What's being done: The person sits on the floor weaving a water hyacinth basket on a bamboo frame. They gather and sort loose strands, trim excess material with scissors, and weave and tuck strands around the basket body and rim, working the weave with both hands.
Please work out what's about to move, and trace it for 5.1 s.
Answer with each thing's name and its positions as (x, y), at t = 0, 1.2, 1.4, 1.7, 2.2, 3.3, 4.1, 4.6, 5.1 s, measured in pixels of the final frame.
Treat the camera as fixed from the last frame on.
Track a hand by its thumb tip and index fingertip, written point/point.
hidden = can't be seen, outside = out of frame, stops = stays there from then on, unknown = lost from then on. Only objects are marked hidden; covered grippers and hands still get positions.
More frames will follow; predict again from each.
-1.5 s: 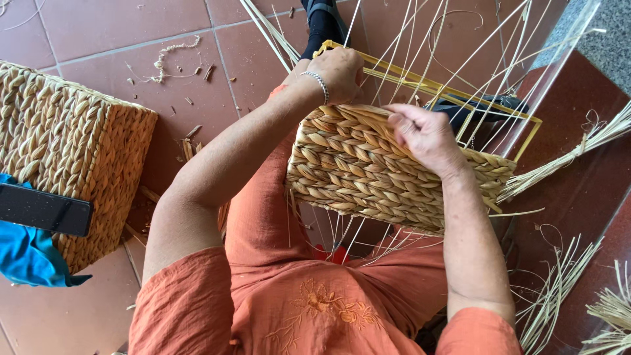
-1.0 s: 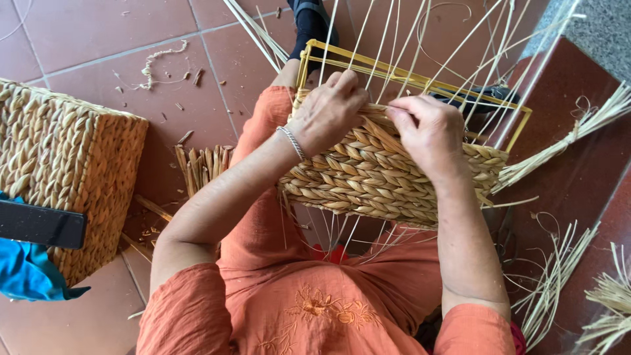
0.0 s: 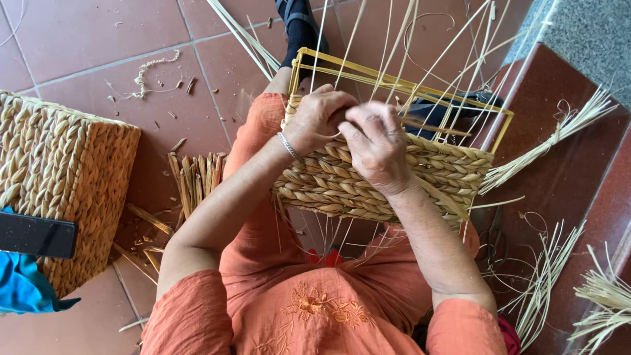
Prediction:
left hand: (350, 114)/(353, 104) (349, 98)/(353, 69) (353, 102)/(352, 75) (356, 108)/(351, 100) (346, 129)/(368, 103) (356, 100)/(343, 85) (356, 108)/(357, 103) (353, 94)/(346, 92) (354, 95)/(343, 101)
right hand: (346, 124)/(346, 124) (379, 129)/(393, 125) (369, 156)/(384, 144) (374, 156)/(379, 151) (395, 133)/(397, 134) (374, 122)/(374, 115) (374, 104)/(378, 94) (369, 132)/(370, 136) (394, 133)/(396, 125)

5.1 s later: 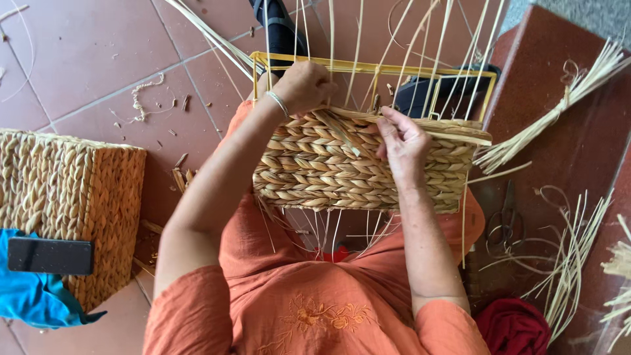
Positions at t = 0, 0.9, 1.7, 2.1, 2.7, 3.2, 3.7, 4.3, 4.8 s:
partly woven water hyacinth basket on a yellow frame: (369, 154) (368, 148) (369, 146) (371, 139) (368, 150) (370, 152) (366, 150) (369, 140) (368, 144)
left hand: (337, 87)/(327, 94) (331, 113)/(343, 106) (346, 98)/(336, 86) (352, 98)/(348, 91) (343, 113)/(340, 105) (351, 93)/(350, 89) (307, 81)/(309, 62) (224, 202)/(214, 202) (186, 190)/(178, 188)
right hand: (381, 119)/(384, 110) (369, 158)/(376, 140) (358, 91)/(358, 78) (348, 106)/(345, 104) (355, 105)/(362, 100) (364, 112)/(379, 119) (394, 114)/(416, 125) (414, 117)/(429, 122) (423, 118)/(435, 120)

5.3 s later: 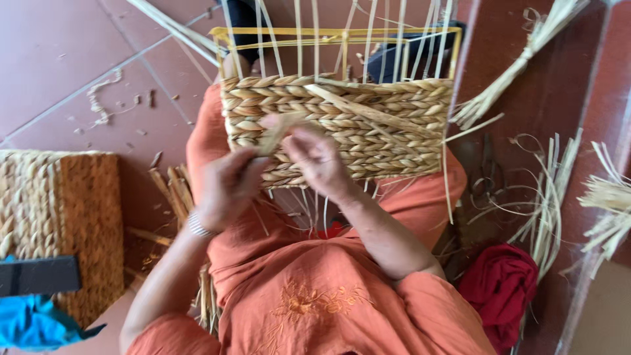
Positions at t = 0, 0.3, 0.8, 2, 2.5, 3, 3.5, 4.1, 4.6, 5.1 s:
long greenish-tan water hyacinth strand: (271, 138) (357, 114) (419, 112) (515, 183) (372, 78) (317, 87) (317, 89) (398, 86) (404, 84) (422, 85)
left hand: (265, 162)/(265, 153) (341, 138)/(345, 135) (393, 127)/(388, 135) (305, 209)/(308, 189) (297, 81)/(297, 65) (303, 96)/(298, 93) (304, 100)/(301, 93) (304, 73)/(299, 43) (308, 90)/(321, 84) (314, 61)/(307, 64)
right hand: (285, 145)/(272, 134) (360, 123)/(345, 114) (414, 119)/(397, 112) (593, 106)/(583, 111) (371, 79)/(374, 80) (319, 82)/(331, 82) (318, 85)/(331, 86) (337, 88)/(345, 87) (371, 96)/(373, 88) (341, 66)/(342, 70)

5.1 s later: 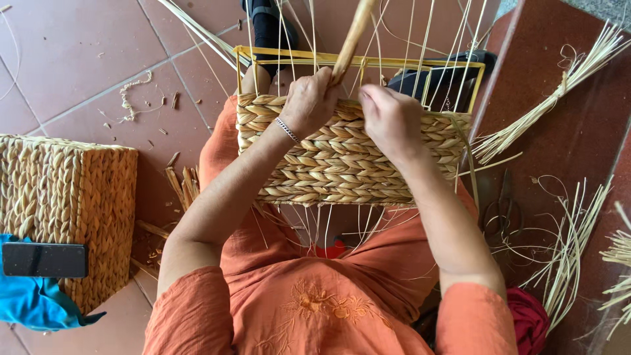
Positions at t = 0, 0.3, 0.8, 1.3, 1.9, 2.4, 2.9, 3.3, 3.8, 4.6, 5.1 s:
long greenish-tan water hyacinth strand: (444, 116) (449, 118) (448, 126) (450, 129) (384, 132) (418, 141) (442, 43) outside outside (434, 110) (265, 46)
left hand: (335, 82)/(328, 84) (332, 86)/(328, 80) (351, 92)/(350, 87) (343, 103)/(339, 98) (345, 88)/(337, 60) (339, 100)/(361, 84) (358, 91)/(351, 91) (351, 84)/(339, 62) (352, 101)/(350, 98) (374, 72)/(385, 60) (293, 32)/(299, 40)
right hand: (361, 91)/(361, 95) (348, 80)/(356, 85) (361, 100)/(357, 95) (361, 87)/(369, 82) (392, 114)/(405, 96) (426, 149)/(429, 141) (399, 120)/(399, 119) (377, 87)/(369, 85) (366, 84)/(364, 83) (362, 80)/(358, 80) (373, 80)/(370, 79)

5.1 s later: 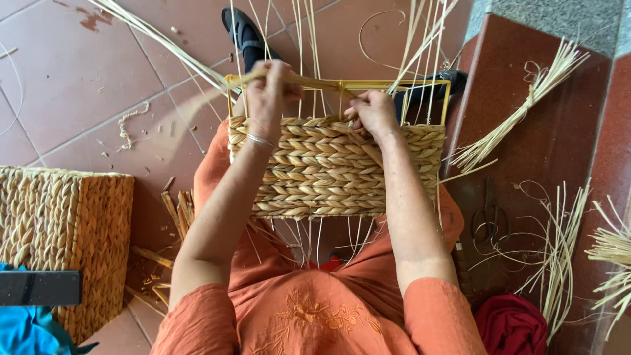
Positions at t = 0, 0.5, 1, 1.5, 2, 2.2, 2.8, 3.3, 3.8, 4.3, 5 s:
partly woven water hyacinth basket on a yellow frame: (336, 158) (338, 156) (337, 160) (338, 158) (337, 160) (335, 165) (323, 165) (331, 166) (335, 164) stops
long greenish-tan water hyacinth strand: (254, 76) (275, 94) (323, 98) (367, 109) (404, 141) (404, 141) (439, 165) (454, 164) (457, 163) (437, 155) (462, 176)
left hand: (279, 63)/(285, 70) (342, 98)/(343, 82) (227, 107)/(220, 103) (235, 113)/(239, 127) (230, 116)/(239, 125) (226, 117)/(234, 121) (212, 128)/(223, 135) (225, 134)/(211, 125) (277, 133)/(284, 120) (350, 118)/(347, 114) (355, 121)/(354, 106)
right hand: (355, 102)/(353, 102) (363, 108)/(365, 105) (405, 126)/(395, 130) (430, 111)/(420, 120) (434, 151)/(421, 157) (425, 150)/(420, 155) (494, 163)/(478, 163) (467, 169)/(469, 171) (393, 164)/(393, 154) (481, 113)/(440, 107) (355, 133)/(352, 131)

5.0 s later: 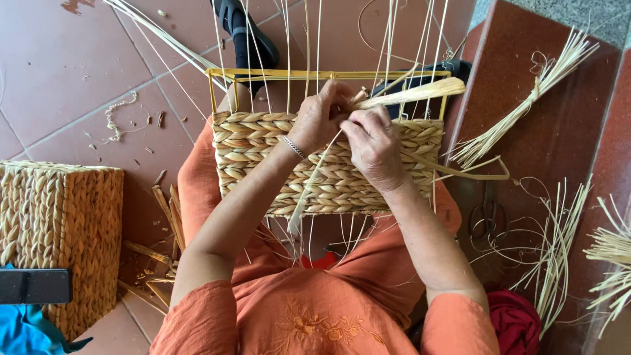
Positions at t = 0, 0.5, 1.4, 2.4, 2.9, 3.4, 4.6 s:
long greenish-tan water hyacinth strand: (458, 173) (463, 179) (467, 189) (478, 147) (408, 43) (412, 47) hidden
left hand: (349, 112)/(348, 97) (348, 120)/(346, 109) (348, 94)/(350, 94) (354, 128)/(363, 122) (355, 112)/(351, 104) (365, 104)/(357, 96) (367, 98)/(361, 89)
right hand: (348, 126)/(345, 124) (359, 110)/(365, 107) (379, 127)/(395, 131) (395, 133)/(402, 127) (379, 95)/(376, 87) (371, 120)/(367, 119) (396, 128)/(405, 130)

